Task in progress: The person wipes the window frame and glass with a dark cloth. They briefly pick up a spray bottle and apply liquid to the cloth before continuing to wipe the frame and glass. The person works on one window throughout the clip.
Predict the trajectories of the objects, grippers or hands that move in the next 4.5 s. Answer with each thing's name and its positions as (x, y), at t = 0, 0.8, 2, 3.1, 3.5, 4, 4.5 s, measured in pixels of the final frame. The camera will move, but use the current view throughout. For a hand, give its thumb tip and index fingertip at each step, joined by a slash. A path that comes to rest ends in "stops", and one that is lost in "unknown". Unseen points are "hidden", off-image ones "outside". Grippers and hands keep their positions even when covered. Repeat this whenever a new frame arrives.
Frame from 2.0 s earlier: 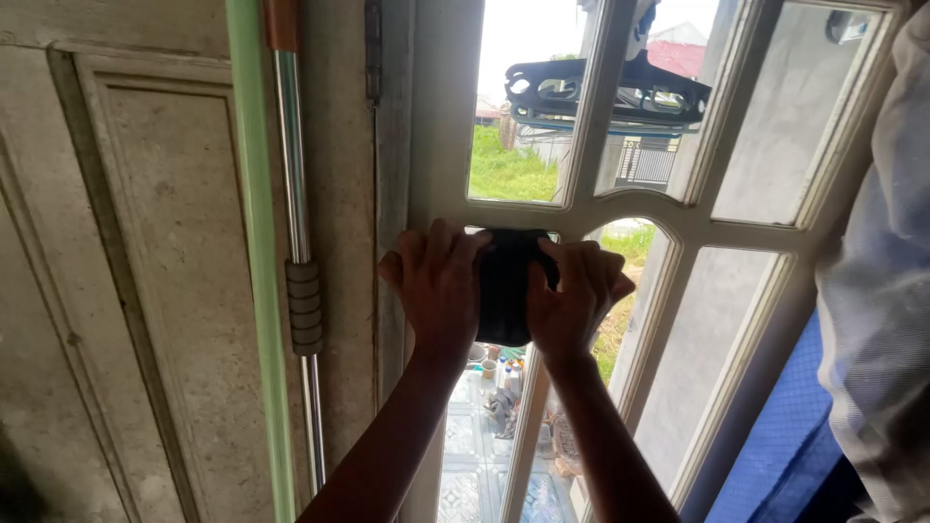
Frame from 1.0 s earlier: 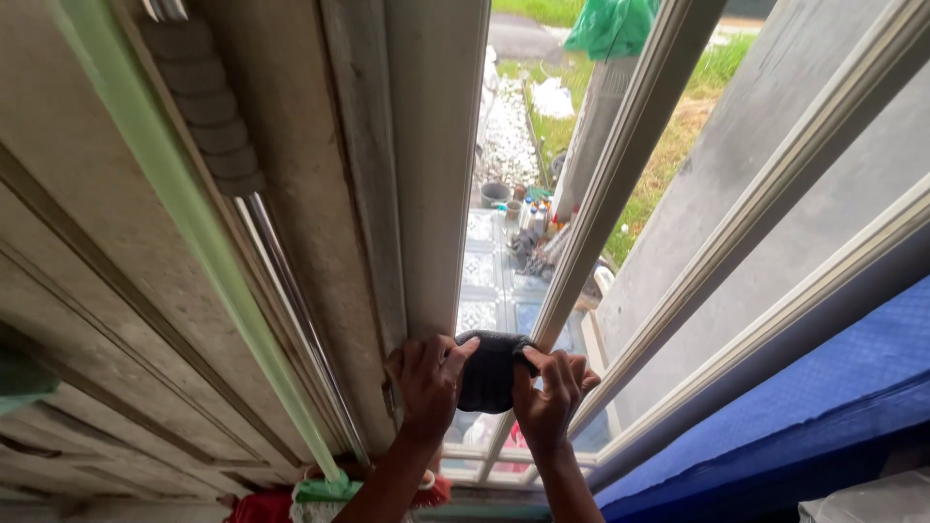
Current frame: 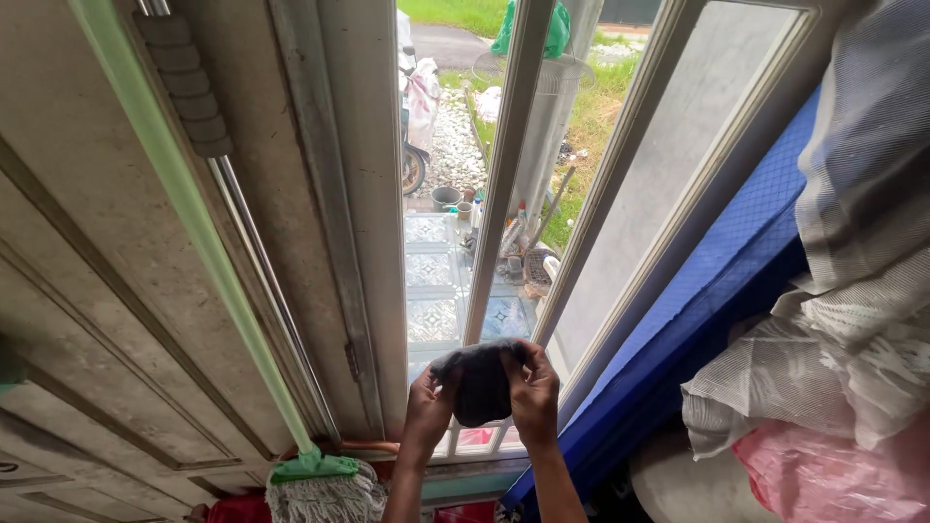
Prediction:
dark gray cloth: (481, 381) (468, 386) (462, 410) (450, 103) (436, 89) (433, 226) (416, 68)
left hand: (459, 369)/(463, 358) (438, 366)/(417, 339) (438, 387)/(431, 363) (408, 106)/(419, 75) (407, 79)/(419, 54) (412, 218)/(421, 215) (386, 89)/(394, 78)
right hand: (506, 355)/(507, 343) (502, 361)/(499, 338) (480, 372)/(489, 336) (469, 114)/(496, 52) (466, 91)/(450, 63) (454, 227)/(443, 217) (416, 68)/(403, 29)

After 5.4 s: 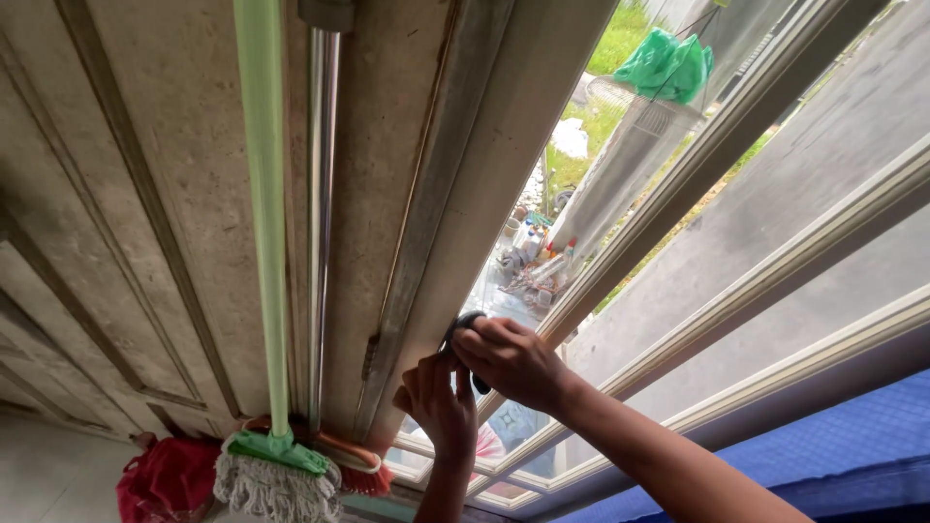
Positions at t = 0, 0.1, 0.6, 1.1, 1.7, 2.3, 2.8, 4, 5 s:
dark gray cloth: (468, 346) (465, 357) (535, 267) (480, 379) (719, 143) outside (598, 220) (617, 209) (492, 385)
left hand: (458, 357)/(460, 363) (460, 370)/(459, 372) (526, 283)/(518, 287) (475, 384)/(471, 390) (652, 201)/(664, 182) (693, 18)/outside (574, 209)/(584, 207) (596, 199)/(617, 193) (478, 371)/(477, 378)
right hand: (461, 349)/(459, 343) (458, 358)/(454, 357) (539, 254)/(523, 258) (483, 369)/(485, 378) (730, 155)/(717, 114) outside (612, 227)/(612, 193) (642, 221)/(634, 183) (506, 380)/(497, 365)

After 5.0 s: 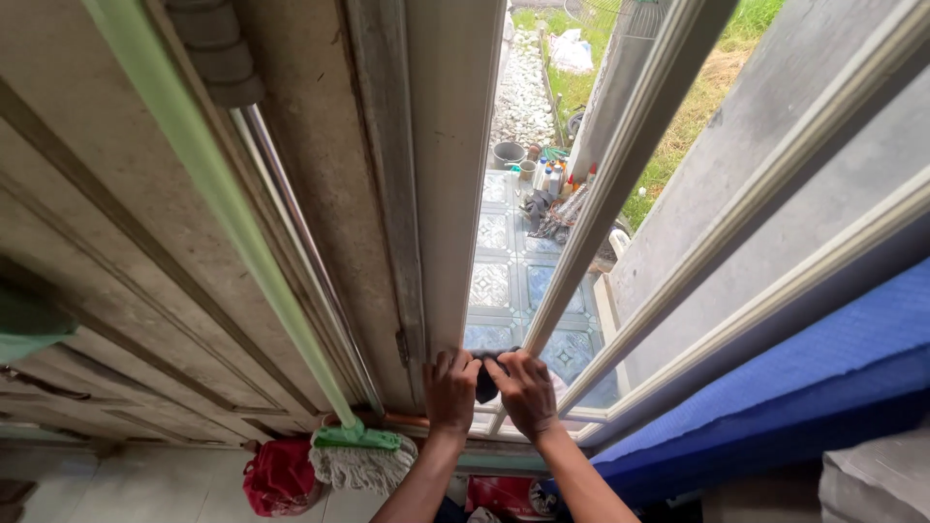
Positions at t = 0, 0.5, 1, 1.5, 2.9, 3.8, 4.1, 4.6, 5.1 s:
dark gray cloth: (488, 375) (598, 408) (893, 193) (768, 181) outside (635, 376) outside outside outside
left hand: (474, 363)/(475, 370) (585, 401)/(569, 363) (775, 199)/(860, 169) (684, 200)/(742, 185) (817, 159)/outside (600, 398)/(624, 368) outside outside outside
right hand: (501, 368)/(489, 356) (616, 418)/(613, 399) (909, 197)/outside (768, 182)/(775, 161) outside (655, 385)/(637, 372) outside outside outside

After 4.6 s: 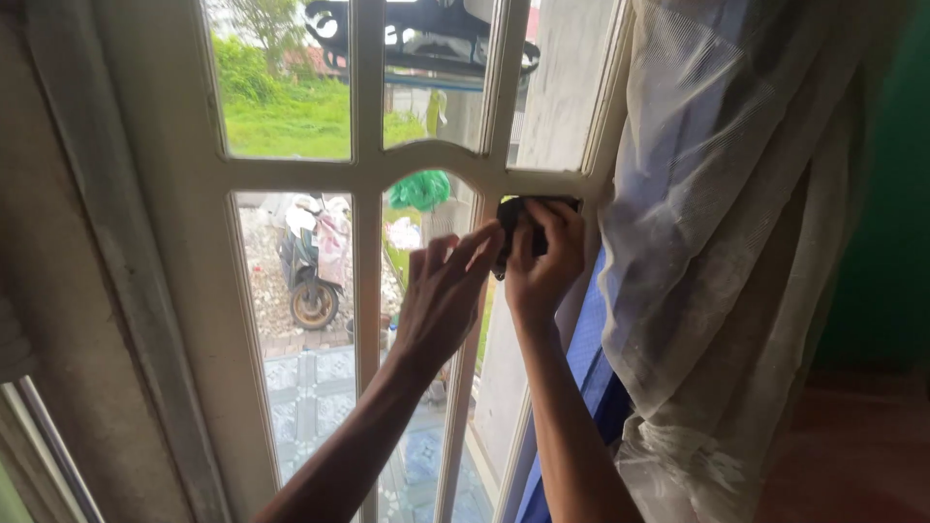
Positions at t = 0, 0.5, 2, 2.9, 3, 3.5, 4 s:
dark gray cloth: (526, 227) (512, 233) (450, 398) outside outside outside (791, 428)
left hand: (466, 278)/(497, 237) (479, 259)/(500, 233) (431, 464)/(433, 427) outside/(338, 516) (326, 506)/(333, 502) (631, 461)/(627, 435) (722, 359)/(717, 338)
right hand: (526, 215)/(529, 202) (504, 228)/(508, 219) (445, 395)/(442, 389) (381, 515)/(378, 498) (399, 515)/(397, 494) outside outside

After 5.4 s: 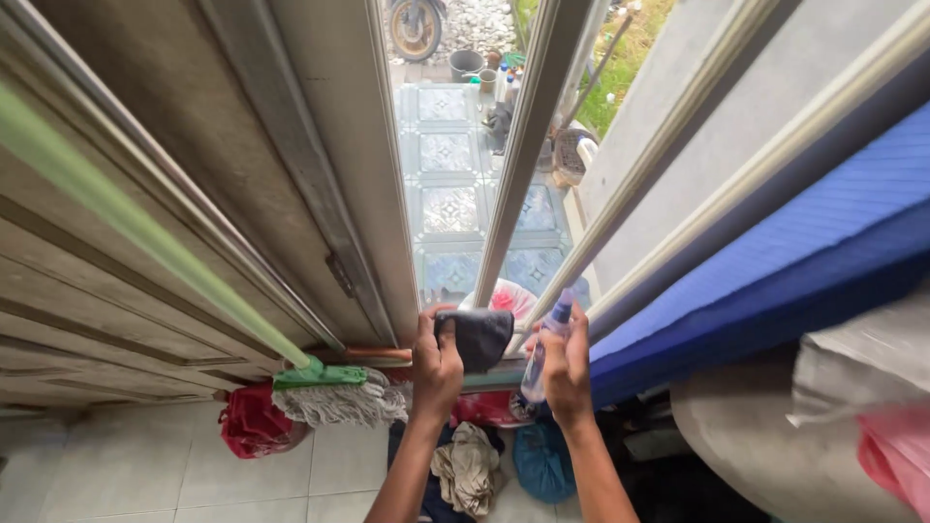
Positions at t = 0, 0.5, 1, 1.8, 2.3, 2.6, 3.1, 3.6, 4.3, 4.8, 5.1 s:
dark gray cloth: (477, 338) (468, 374) (464, 391) (467, 411) (430, 363) (418, 363) (410, 352) (416, 358) stops
small clear spray bottle with blue top: (545, 352) (510, 386) (497, 400) (501, 416) (492, 382) (484, 379) (486, 369) (493, 357) (493, 375) (491, 383) (487, 384)
left hand: (447, 323)/(454, 310) (440, 361)/(445, 352) (445, 382)/(443, 365) (453, 406)/(447, 396) (410, 351)/(406, 343) (396, 351)/(394, 341) (390, 337)/(385, 327) (397, 340)/(393, 333) stops
right hand: (549, 330)/(561, 299) (509, 370)/(527, 340) (484, 381)/(500, 380) (488, 396)/(502, 389) (483, 363)/(495, 349) (485, 364)/(483, 342) (479, 354)/(494, 340) (493, 337)/(494, 337) (493, 355)/(496, 348) (490, 365)/(492, 355) (484, 369)/(484, 358)

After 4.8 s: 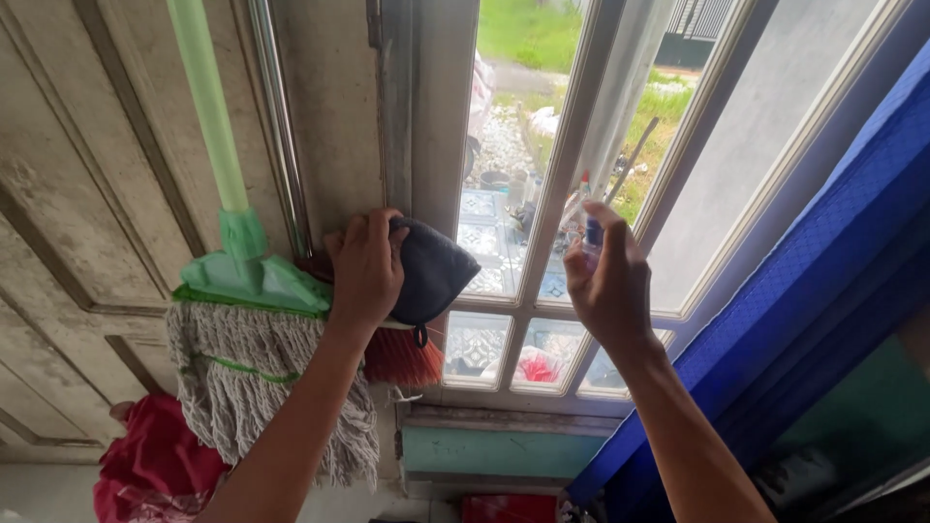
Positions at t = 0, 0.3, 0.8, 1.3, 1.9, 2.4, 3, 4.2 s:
dark gray cloth: (427, 272) (429, 272) (436, 276) (442, 311) (406, 315) (410, 315) (417, 321) outside
small clear spray bottle with blue top: (587, 261) (567, 297) (555, 321) (483, 377) (422, 376) (421, 380) (415, 386) hidden
left hand: (402, 227)/(398, 217) (403, 228)/(398, 215) (410, 233)/(403, 224) (433, 279)/(425, 266) (397, 288)/(386, 275) (400, 289)/(392, 276) (408, 293)/(400, 278) outside
right hand: (577, 245)/(586, 207) (555, 287)/(558, 255) (547, 310)/(544, 278) (475, 367)/(485, 335) (416, 383)/(428, 364) (415, 395)/(430, 375) (422, 395)/(443, 367) outside

